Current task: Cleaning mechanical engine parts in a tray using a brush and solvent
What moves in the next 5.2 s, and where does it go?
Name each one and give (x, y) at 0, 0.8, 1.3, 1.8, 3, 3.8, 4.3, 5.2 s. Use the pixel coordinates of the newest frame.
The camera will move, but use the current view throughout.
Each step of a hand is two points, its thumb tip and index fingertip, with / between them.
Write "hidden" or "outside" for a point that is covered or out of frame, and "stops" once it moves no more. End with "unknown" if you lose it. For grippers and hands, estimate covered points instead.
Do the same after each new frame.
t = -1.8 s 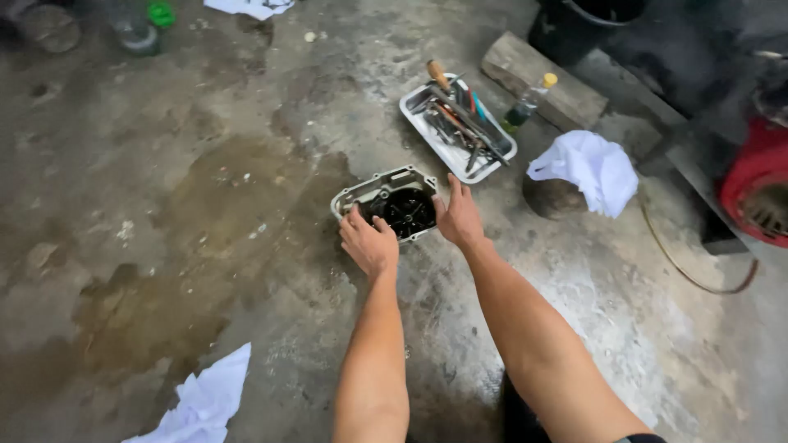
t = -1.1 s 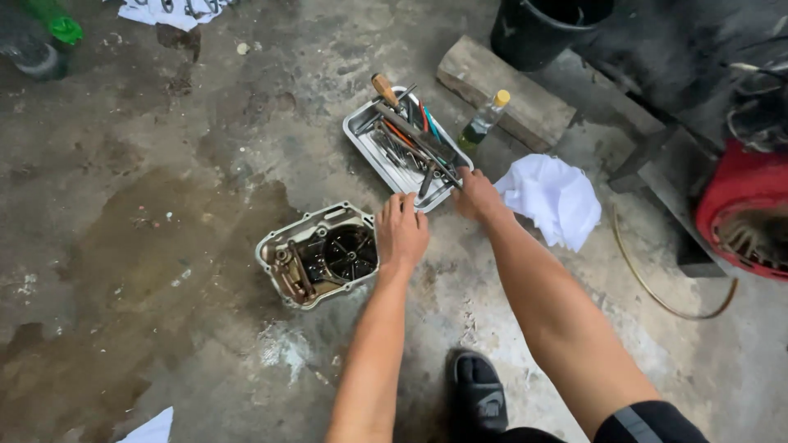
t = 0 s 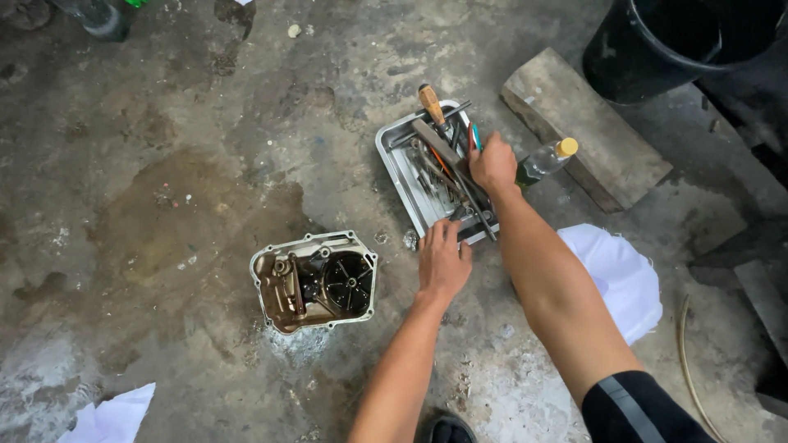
metal engine cover: (314, 282) (314, 282) (343, 269) (333, 272) (341, 249) (362, 258) (343, 253) (338, 256)
teal toothbrush: (477, 138) (472, 230) (251, 441) (226, 393) (317, 374) (325, 379) (321, 367) (316, 351)
left hand: (463, 244)/(461, 226) (421, 248)/(421, 235) (288, 259)/(286, 251) (272, 273)/(263, 266) (275, 266)/(277, 261) (303, 269)/(299, 243) (284, 264)/(273, 239) (283, 280)/(273, 237)
right hand: (475, 151)/(486, 148) (506, 159)/(492, 168) (389, 283)/(379, 261) (379, 279)/(381, 267) (401, 285)/(397, 277) (397, 310)/(395, 304) (381, 293)/(381, 292) (363, 290)/(358, 286)

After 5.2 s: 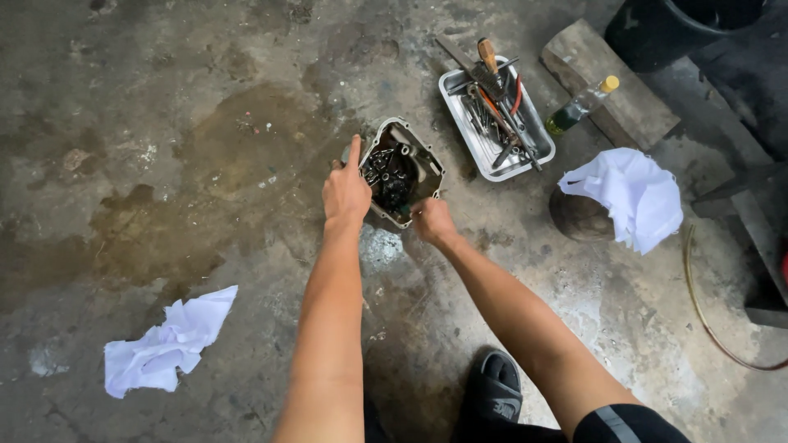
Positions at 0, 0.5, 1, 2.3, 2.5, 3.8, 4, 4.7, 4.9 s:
teal toothbrush: (410, 210) hidden hidden (408, 207) (397, 202) (407, 196) (402, 193) hidden hidden
right hand: (412, 213)/(406, 211) (445, 195)/(439, 186) (433, 199)/(430, 201) (411, 213)/(408, 215) (403, 218)/(399, 215) (420, 212)/(415, 204) (418, 198)/(414, 198) (416, 217)/(418, 217) (400, 217)/(401, 219)

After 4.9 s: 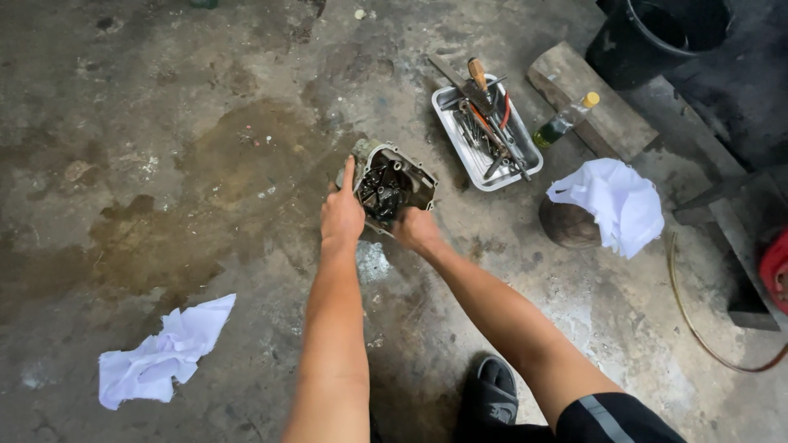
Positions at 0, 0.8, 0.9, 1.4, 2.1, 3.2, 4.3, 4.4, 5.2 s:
metal engine cover: (389, 190) (388, 190) (388, 191) (387, 191) (386, 190) (388, 184) (403, 181) (405, 179) (426, 174)
teal toothbrush: hidden hidden hidden hidden hidden (399, 206) (461, 209) (464, 209) (519, 233)
left hand: (354, 199)/(351, 158) (352, 200)/(349, 158) (352, 201)/(350, 158) (350, 200)/(348, 159) (350, 202)/(343, 160) (352, 198)/(344, 156) (371, 182)/(374, 139) (374, 178)/(375, 139) (391, 174)/(395, 135)
right hand: (395, 223)/(397, 227) (411, 228)/(409, 226) (394, 229)/(393, 227) (417, 215)/(414, 212) (420, 212)/(415, 206) (407, 207)/(404, 206) (463, 214)/(462, 212) (466, 217)/(463, 211) (491, 212)/(495, 202)

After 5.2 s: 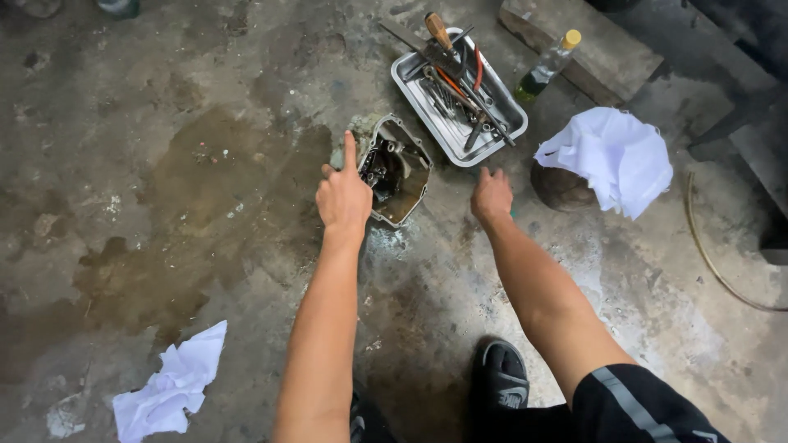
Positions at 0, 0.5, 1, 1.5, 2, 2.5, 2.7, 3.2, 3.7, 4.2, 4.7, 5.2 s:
teal toothbrush: (511, 209) (500, 191) stops
left hand: (350, 179)/(346, 134) (352, 180)/(346, 135) (344, 182)/(339, 138) (338, 186)/(327, 143) (337, 184)/(329, 142) (345, 184)/(339, 140) (348, 181)/(344, 138) stops
right hand: (480, 187)/(483, 175) (381, 203)/(380, 202) (379, 206)/(388, 201) (381, 197)/(382, 191) (383, 191)/(381, 184) (385, 192)/(386, 183) (378, 199)/(377, 186) (384, 193)/(386, 180) (385, 194)/(386, 186) (385, 198)/(385, 196) (387, 195)/(388, 197) (382, 199)/(382, 204)

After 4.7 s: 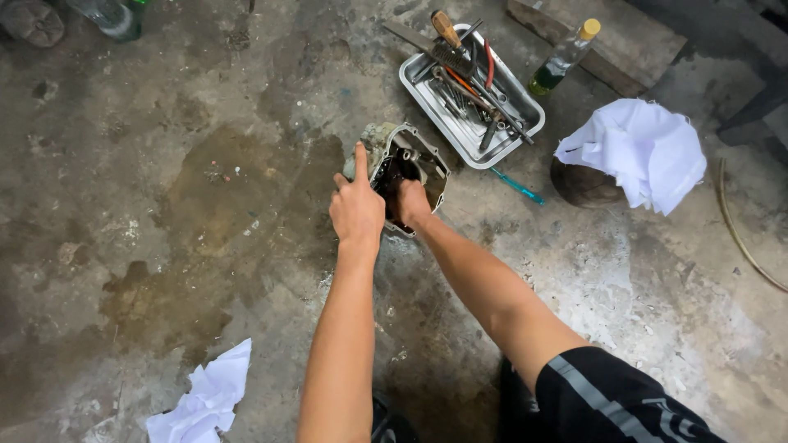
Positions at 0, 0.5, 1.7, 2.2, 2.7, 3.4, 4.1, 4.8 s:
metal engine cover: (404, 177) (404, 180) (393, 182) (375, 179) (372, 181) (396, 175) (401, 173) (387, 190)
left hand: (365, 189)/(357, 146) (361, 190)/(356, 148) (350, 195)/(339, 153) (332, 204)/(313, 173) (335, 208)/(314, 190) (353, 193)/(333, 162) (360, 191)/(342, 156) (351, 219)/(332, 204)
right hand: (400, 197)/(401, 199) (396, 202)/(396, 207) (395, 194)/(399, 191) (392, 197)/(391, 193) (400, 183)/(401, 183) (405, 192)/(400, 180) (398, 183)/(390, 177) (402, 192)/(405, 190)

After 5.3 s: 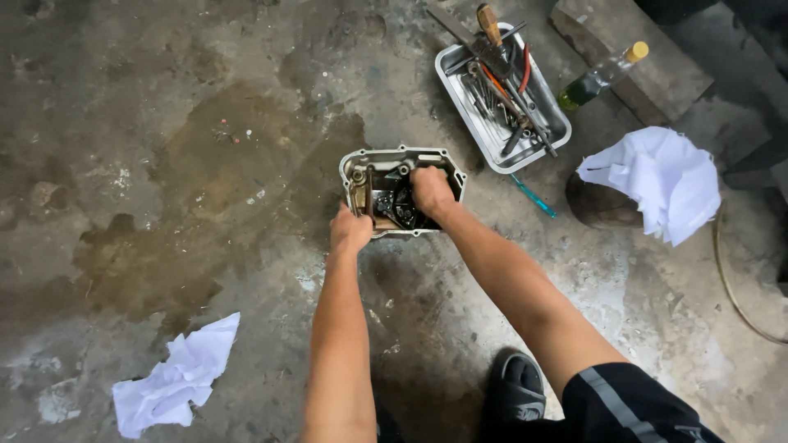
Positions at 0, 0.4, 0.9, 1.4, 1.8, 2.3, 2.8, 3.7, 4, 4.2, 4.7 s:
metal engine cover: (401, 192) (406, 185) (405, 182) (405, 173) (408, 174) (431, 185) (441, 187) stops
left hand: (359, 217)/(347, 205) (366, 197)/(345, 191) (415, 228)/(393, 226) (409, 228)/(393, 238) (414, 219)/(397, 225) (399, 218)/(374, 196) (392, 210)/(375, 182) stops
right hand: (420, 188)/(418, 189) (424, 195)/(424, 196) (420, 195)/(420, 198) (413, 199)/(409, 191) (414, 180)/(409, 168) (421, 185)/(413, 175) (415, 199)/(417, 201) (397, 199)/(397, 196) (410, 201)/(403, 194) (420, 203)/(417, 200) (403, 206)/(400, 203)

